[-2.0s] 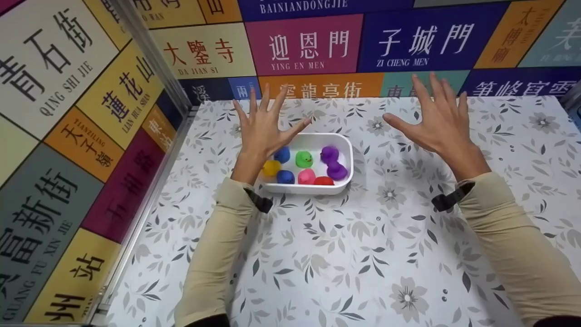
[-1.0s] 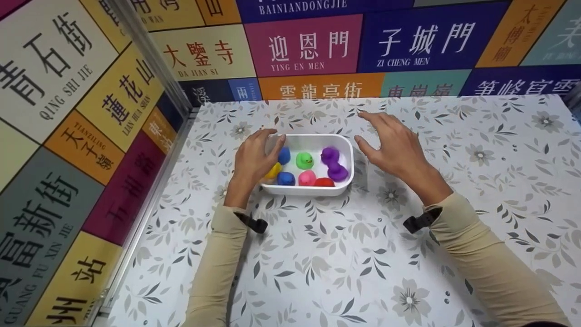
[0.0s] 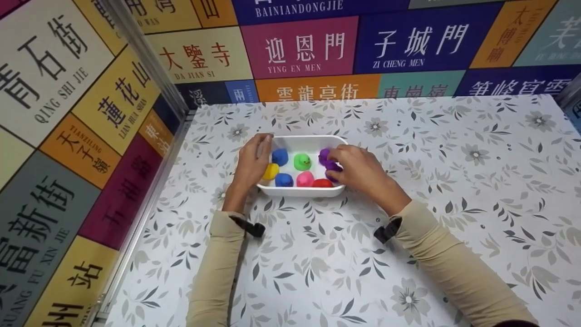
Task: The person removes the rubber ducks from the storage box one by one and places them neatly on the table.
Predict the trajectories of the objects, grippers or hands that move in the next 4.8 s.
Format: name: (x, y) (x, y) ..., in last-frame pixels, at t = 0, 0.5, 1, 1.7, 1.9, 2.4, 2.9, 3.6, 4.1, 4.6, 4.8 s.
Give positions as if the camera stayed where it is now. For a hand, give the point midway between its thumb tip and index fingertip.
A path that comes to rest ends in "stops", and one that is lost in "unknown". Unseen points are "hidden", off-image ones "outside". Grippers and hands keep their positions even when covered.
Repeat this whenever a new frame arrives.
purple rubber duck: (333, 174) (331, 169) (327, 168) (332, 153) (336, 151) (359, 141) (364, 154) stops
right hand: (333, 165) (331, 166) (327, 161) (341, 149) (346, 147) (367, 137) (370, 148) (366, 153) (365, 152) (365, 143) (363, 141)

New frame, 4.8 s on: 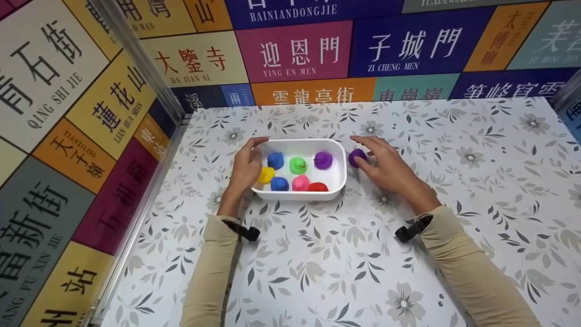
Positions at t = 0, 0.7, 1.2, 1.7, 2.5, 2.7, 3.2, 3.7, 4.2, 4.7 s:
purple rubber duck: (323, 161) (323, 161) (322, 160) (320, 162) (319, 162) (319, 160) (312, 154) (323, 153) (340, 158) (360, 157)
right hand: (358, 145) (331, 146) (319, 152) (322, 157) (320, 156) (319, 154) (317, 149) (329, 150) (347, 153) (369, 151)

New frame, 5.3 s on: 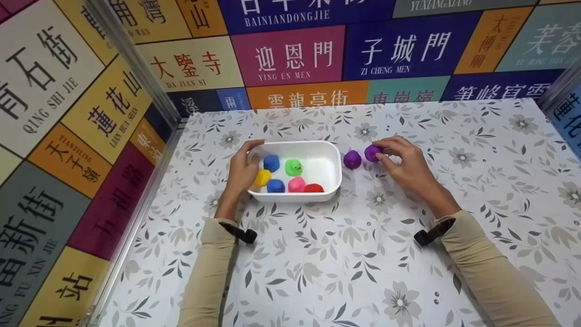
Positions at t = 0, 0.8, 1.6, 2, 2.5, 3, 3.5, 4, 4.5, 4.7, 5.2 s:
red rubber duck: (313, 188) (313, 188) (313, 188) (313, 188) (313, 188) (313, 188) (313, 188) (312, 188) (310, 187) (309, 185) (309, 174)
right hand: (380, 147) (379, 153) (372, 151) (357, 151) (331, 165) (320, 177) (317, 182) (316, 186) (315, 184) (314, 179) (315, 170)

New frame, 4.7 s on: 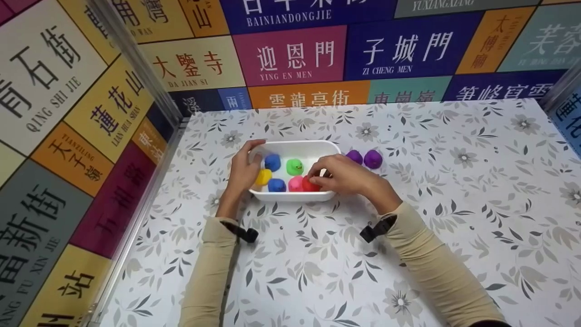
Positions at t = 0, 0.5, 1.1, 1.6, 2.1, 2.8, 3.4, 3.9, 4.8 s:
red rubber duck: (310, 184) (311, 174) (314, 172) (320, 164) (330, 164) (348, 161) (363, 155) (383, 154) (395, 159)
right hand: (316, 178) (316, 170) (321, 167) (326, 160) (336, 159) (353, 156) (370, 148) (390, 148) (400, 153)

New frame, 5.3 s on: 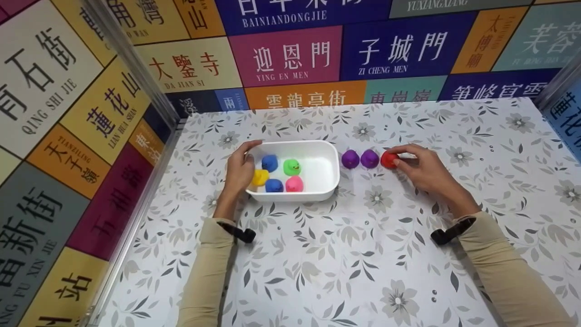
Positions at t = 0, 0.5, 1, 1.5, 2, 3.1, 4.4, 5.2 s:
right hand: (396, 154) (395, 153) (396, 147) (388, 145) (372, 147) (332, 163) (304, 173) (295, 184)

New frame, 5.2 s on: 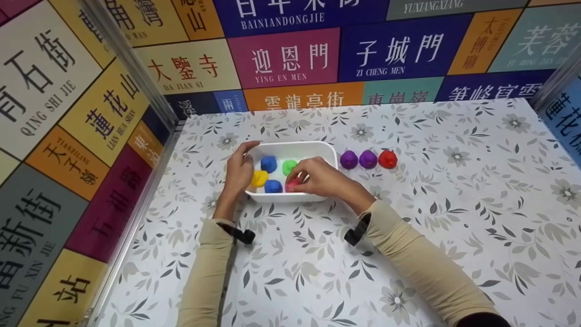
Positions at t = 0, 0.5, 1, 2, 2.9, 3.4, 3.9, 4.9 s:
pink rubber duck: (292, 184) (294, 183) (294, 178) (314, 162) (359, 153) (383, 148) (407, 141) (408, 158)
right hand: (294, 184) (296, 181) (298, 174) (323, 161) (369, 154) (391, 148) (416, 139) (415, 154)

